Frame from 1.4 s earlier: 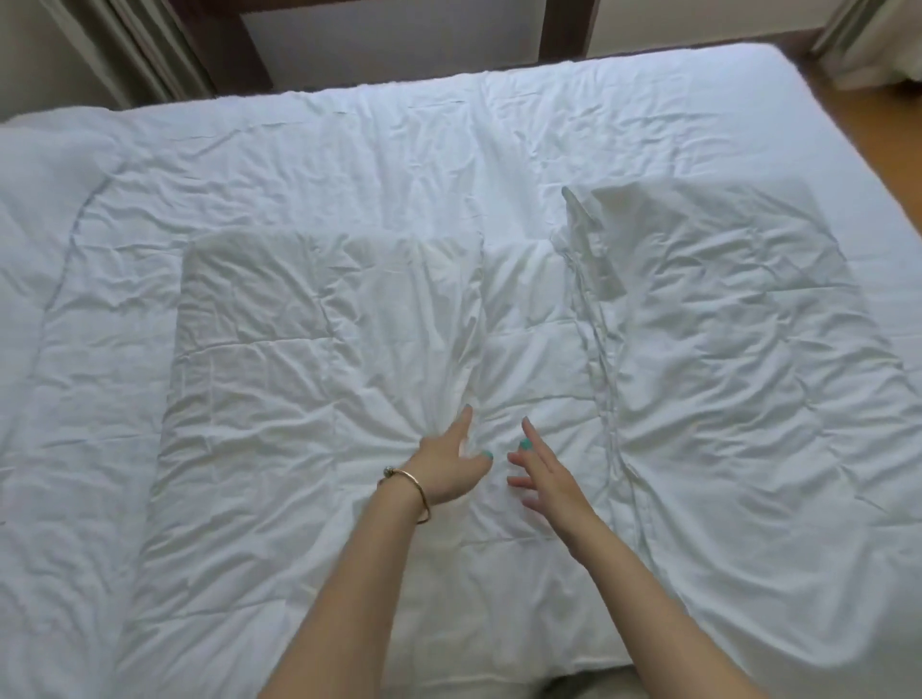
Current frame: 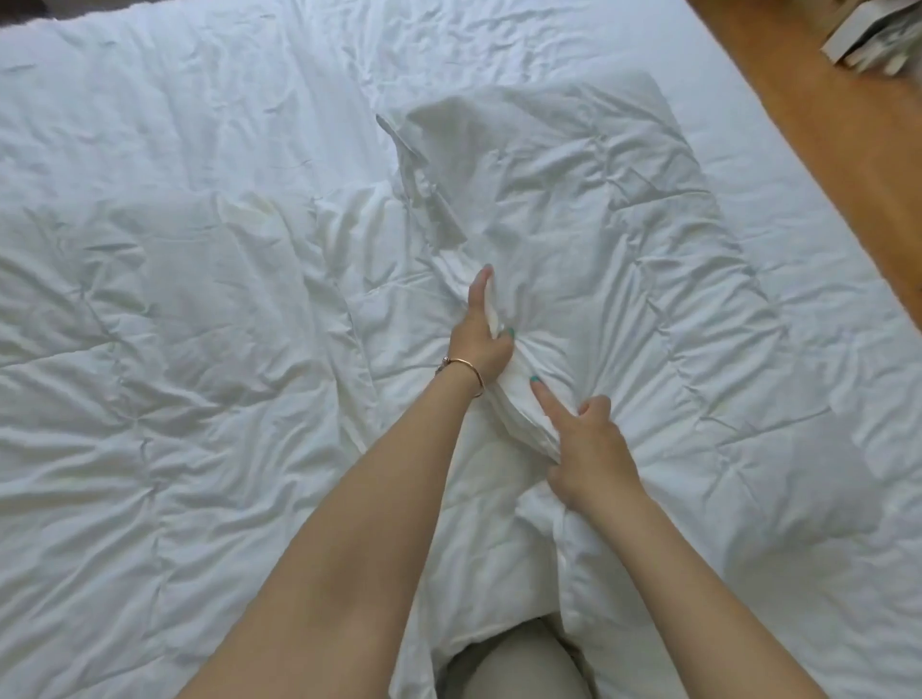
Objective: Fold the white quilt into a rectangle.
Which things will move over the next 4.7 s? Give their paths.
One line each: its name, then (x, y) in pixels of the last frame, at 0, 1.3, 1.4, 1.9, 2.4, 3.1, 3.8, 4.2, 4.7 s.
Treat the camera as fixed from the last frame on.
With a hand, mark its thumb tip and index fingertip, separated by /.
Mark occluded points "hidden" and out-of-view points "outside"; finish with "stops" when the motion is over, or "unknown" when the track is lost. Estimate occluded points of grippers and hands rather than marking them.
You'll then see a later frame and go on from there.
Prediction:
white quilt: (447, 389) (483, 360) (491, 365) (430, 380) (218, 382) (265, 416) (288, 449) (236, 413) (211, 437)
left hand: (511, 328)/(484, 266) (595, 375)/(573, 323) (593, 374)/(574, 321) (341, 427)/(319, 355) outside outside outside outside outside
right hand: (563, 460)/(541, 374) (712, 289)/(749, 262) (701, 300)/(742, 254) (655, 358)/(647, 110) outside outside outside outside/(166, 597) outside/(161, 624)

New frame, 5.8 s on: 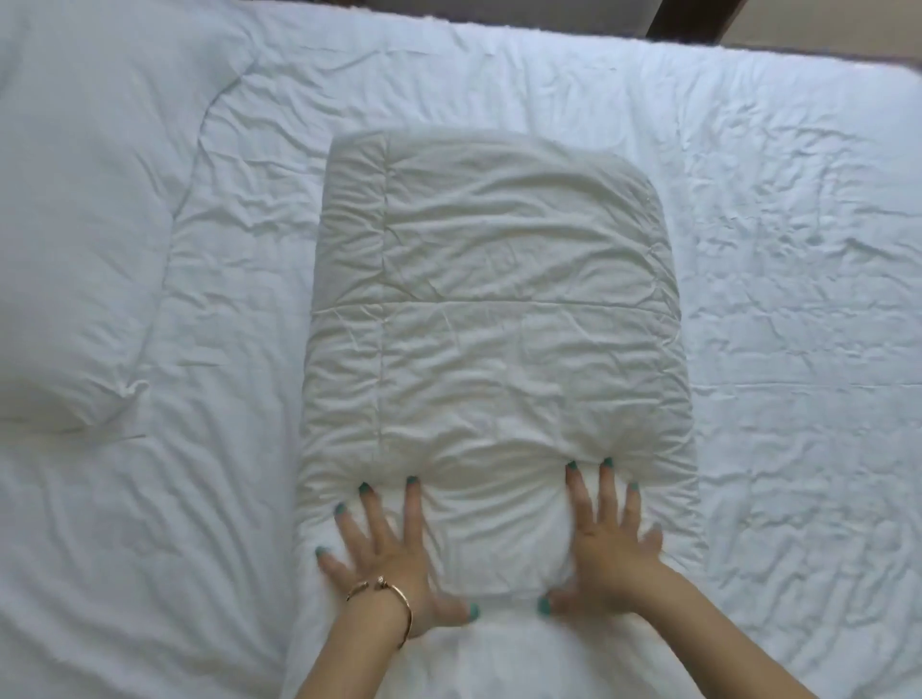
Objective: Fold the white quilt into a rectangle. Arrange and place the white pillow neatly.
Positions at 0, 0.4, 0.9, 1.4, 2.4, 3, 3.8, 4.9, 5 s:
white quilt: (497, 425) (486, 387) (486, 387) (486, 387) (492, 388) (535, 428) outside outside outside
left hand: (486, 593)/(401, 475) (466, 224)/(420, 178) (459, 232)/(422, 197) (473, 422)/(426, 354) (418, 410)/(325, 353) (406, 466)/(301, 396) outside unknown
right hand: (523, 583)/(580, 458) (488, 228)/(531, 189) (484, 235)/(521, 196) (573, 373)/(619, 331) (600, 391)/(639, 334) (622, 446)/(708, 376) outside unknown

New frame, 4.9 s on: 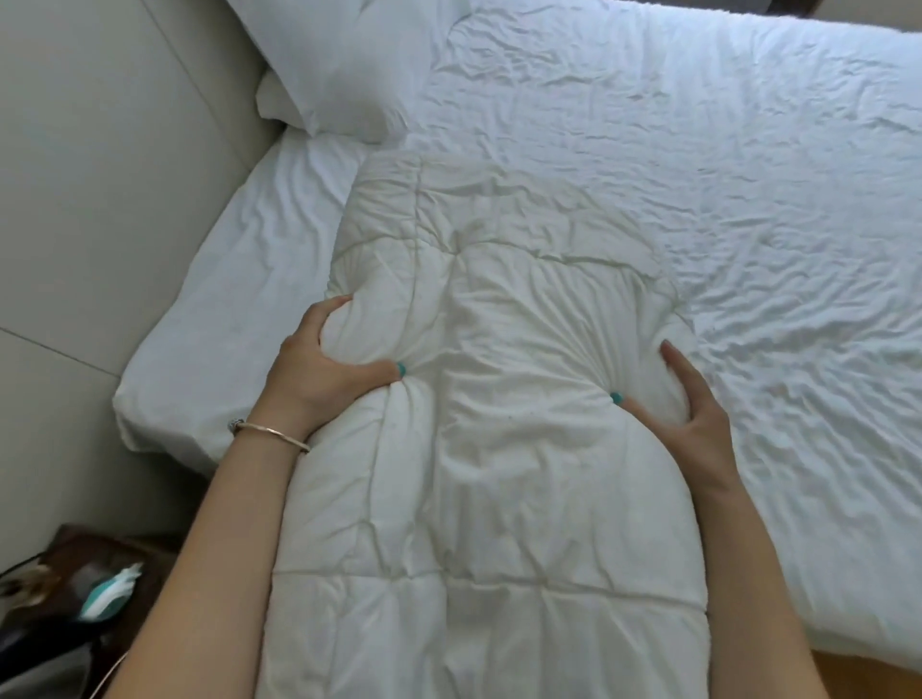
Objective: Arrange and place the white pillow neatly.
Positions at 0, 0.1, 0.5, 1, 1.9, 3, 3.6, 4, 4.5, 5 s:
white quilt: (497, 432) (471, 434) (374, 365) (290, 263) (295, 311) (381, 316) stops
white pillow: (310, 43) (310, 43) (310, 43) (310, 43) (310, 43) (310, 43) outside outside (314, 132) (302, 195)
left hand: (409, 368)/(358, 298) (374, 358)/(330, 297) (231, 275)/(201, 235) (149, 174)/(131, 142) (273, 225)/(247, 206) (289, 100)/(267, 96) (294, 88)/(269, 63) outside (115, 56)/(55, 1) (165, 147)/(168, 173)
right hand: (611, 398)/(659, 338) (573, 382)/(622, 325) (395, 269)/(444, 229) (277, 180)/(324, 163) (286, 238)/(307, 211) (289, 97)/(306, 55) outside outside (176, 64)/outside (215, 156)/(210, 146)

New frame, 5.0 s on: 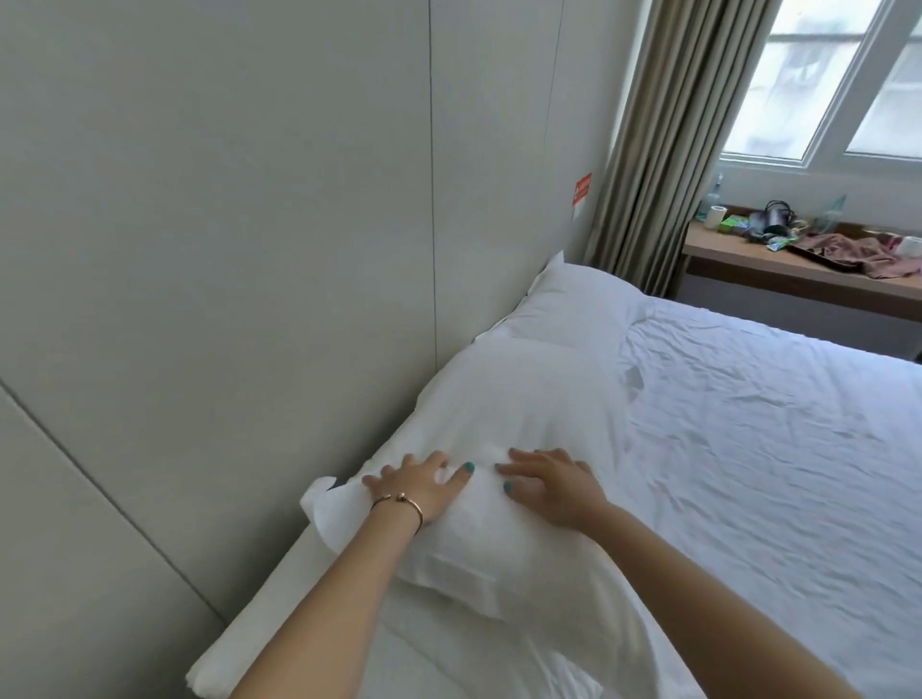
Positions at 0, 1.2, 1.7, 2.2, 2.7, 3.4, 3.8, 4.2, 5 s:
white pillow: (511, 476) (537, 446) (371, 523) (361, 578) (402, 533) (457, 440) stops
white pillow: (576, 306) (576, 306) (576, 306) (576, 306) (576, 306) (576, 306) (591, 304) (720, 337) outside
left hand: (468, 467)/(443, 473) (543, 393)/(498, 356) (426, 395)/(385, 322) (424, 481)/(404, 449) (474, 415)/(455, 390) (531, 364)/(524, 339) (528, 373)/(529, 354) (646, 387)/(643, 356) outside
right hand: (507, 481)/(496, 462) (574, 404)/(617, 381) (486, 449)/(575, 396) (457, 470)/(484, 433) (478, 409)/(478, 384) (546, 383)/(581, 356) (598, 370)/(610, 352) (756, 449)/(754, 413) outside

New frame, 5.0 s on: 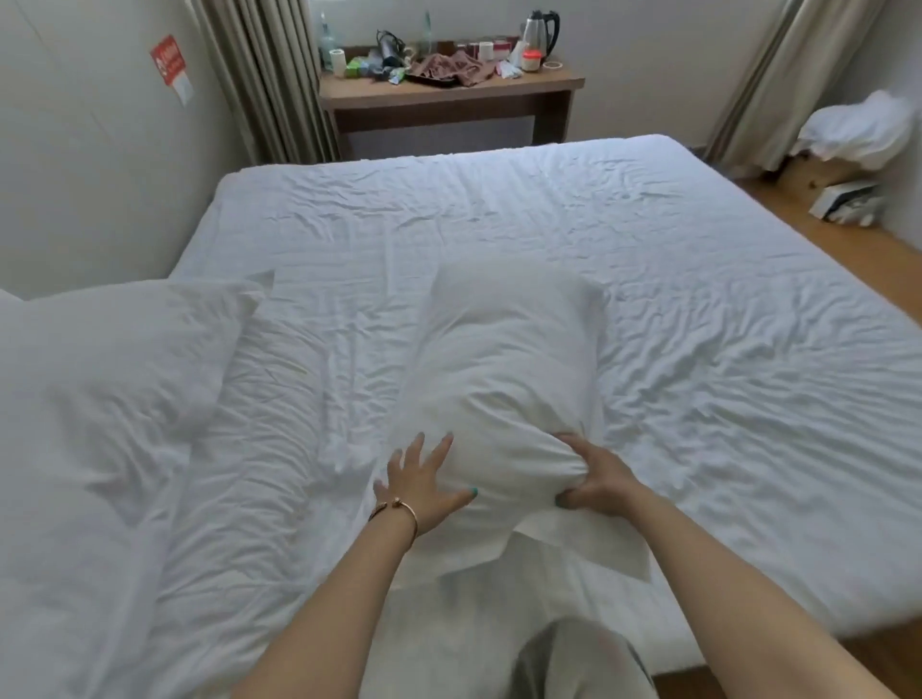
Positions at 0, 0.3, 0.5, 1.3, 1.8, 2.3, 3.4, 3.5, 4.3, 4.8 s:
white pillow: (504, 404) (639, 468) (700, 497) (650, 467) (611, 438) (657, 417) hidden hidden outside outside
left hand: (474, 487)/(450, 431) (600, 509)/(537, 462) (685, 593)/(610, 536) (610, 469)/(550, 444) (579, 452)/(500, 440) (601, 411)/(512, 372) unknown
right hand: (562, 506)/(545, 443) (696, 576)/(649, 513) (780, 636)/(725, 562) (643, 465)/(654, 428) (632, 443)/(671, 392) (658, 413)/(661, 360) outside outside outside outside

